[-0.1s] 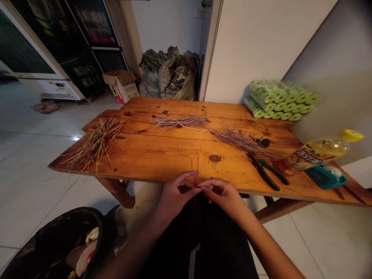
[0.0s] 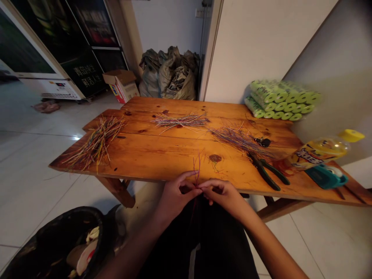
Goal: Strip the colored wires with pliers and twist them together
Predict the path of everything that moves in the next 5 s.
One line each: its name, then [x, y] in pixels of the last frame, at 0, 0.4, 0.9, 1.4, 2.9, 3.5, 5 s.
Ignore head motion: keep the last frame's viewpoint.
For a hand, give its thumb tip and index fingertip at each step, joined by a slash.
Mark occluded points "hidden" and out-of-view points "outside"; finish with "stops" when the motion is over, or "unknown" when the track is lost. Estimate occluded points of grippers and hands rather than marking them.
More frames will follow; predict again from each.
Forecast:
thin red wire bundle: [196, 186] [199, 195] [201, 201] [200, 200] [197, 201] [194, 195] [195, 194]
left hand: [201, 190]/[197, 172] [206, 201]/[199, 175] [201, 199]/[205, 196] [199, 196]/[200, 199] [194, 196]/[197, 199] [194, 190]/[192, 200] [191, 195]/[194, 201]
right hand: [202, 189]/[197, 189] [200, 195]/[199, 200] [201, 204]/[201, 208] [199, 208]/[197, 210] [195, 203]/[197, 210] [198, 197]/[195, 198] [201, 197]/[201, 190]

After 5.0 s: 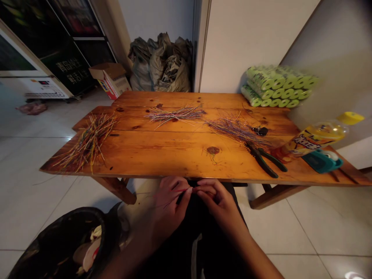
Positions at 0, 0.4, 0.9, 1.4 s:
left hand: [190, 189]/[193, 195] [193, 185]/[193, 196] [188, 183]/[187, 195] [191, 190]/[198, 183]
right hand: [199, 191]/[199, 184] [207, 192]/[208, 189] [204, 199]/[196, 194] [195, 195]/[192, 205]

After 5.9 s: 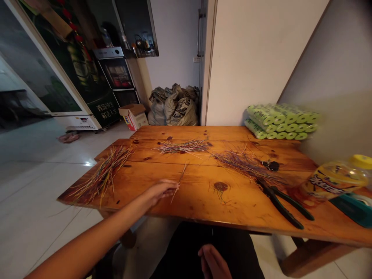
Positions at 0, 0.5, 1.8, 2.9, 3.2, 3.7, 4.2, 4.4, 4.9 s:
thin red wire bundle: hidden [194, 215] [196, 229] [189, 227] [186, 233] [186, 232] [193, 237] [192, 238] [199, 240]
white wire strand: [178, 183] [189, 231] [192, 235] [190, 239] [186, 242] [186, 242] [193, 248] [192, 249] [198, 252]
left hand: [180, 185]/[179, 187] [190, 244]/[190, 249] [193, 231]/[192, 233] [190, 224]/[193, 222] [189, 225]/[192, 224] [190, 226]/[193, 225] [196, 232]/[200, 232] [196, 233]/[200, 233] [202, 241]/[194, 212]
right hand: [204, 243]/[198, 255] [192, 218]/[186, 222] [195, 239]/[191, 251] [219, 227]/[219, 227] [232, 219]/[231, 204] [235, 224]/[232, 207] [245, 230]/[237, 217] [248, 218]/[243, 208] [212, 242]/[200, 236]

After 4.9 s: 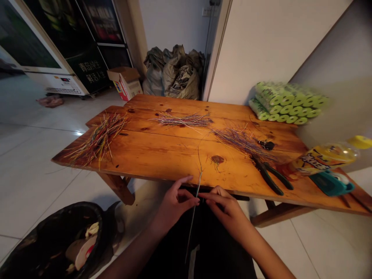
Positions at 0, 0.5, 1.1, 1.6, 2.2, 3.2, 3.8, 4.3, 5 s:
thin red wire bundle: [196, 198] [197, 203] [200, 206] [196, 225] [194, 218] [194, 217] [192, 214] [197, 220] [202, 219]
white wire strand: [195, 206] [197, 209] [199, 212] [197, 228] [192, 216] [192, 215] [189, 213] [192, 215] [198, 217]
left hand: [199, 198]/[192, 177] [202, 200]/[196, 187] [202, 210]/[203, 195] [199, 231]/[195, 222] [196, 218]/[194, 216] [196, 215]/[193, 224] [194, 213]/[192, 223] [194, 219]/[198, 221] [202, 214]/[199, 226]
right hand: [208, 200]/[198, 195] [200, 201]/[195, 200] [200, 204]/[199, 210] [195, 226]/[195, 229] [197, 224]/[194, 229] [199, 218]/[199, 225] [197, 220]/[195, 220] [198, 223]/[198, 214] [214, 233]/[221, 240]

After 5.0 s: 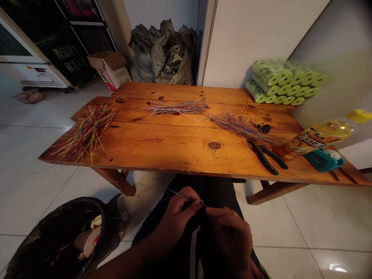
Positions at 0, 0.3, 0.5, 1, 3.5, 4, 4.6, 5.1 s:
thin red wire bundle: [201, 204] [201, 205] [202, 209] [203, 194] hidden hidden hidden [185, 172]
white wire strand: [196, 202] [198, 204] [198, 206] [204, 195] hidden hidden hidden hidden
left hand: [200, 200]/[198, 211] [202, 204]/[201, 214] [203, 205]/[201, 215] [201, 191]/[198, 202] unknown
right hand: [214, 216]/[220, 221] [209, 205]/[201, 204] [202, 216]/[204, 215] [212, 201]/[204, 192] unknown

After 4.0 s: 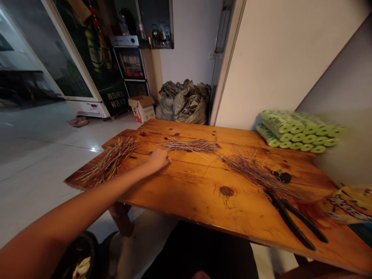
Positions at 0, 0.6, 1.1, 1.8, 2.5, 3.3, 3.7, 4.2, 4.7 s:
thin red wire bundle: hidden hidden [193, 226] [186, 238] [173, 254] [180, 247] [187, 249] [185, 242] [211, 234]
left hand: [168, 160]/[170, 162] [165, 204]/[166, 205] [187, 243]/[188, 249] [193, 270]/outside outside [196, 259]/outside [193, 258]/outside [202, 270]/outside [195, 206]/[192, 213]

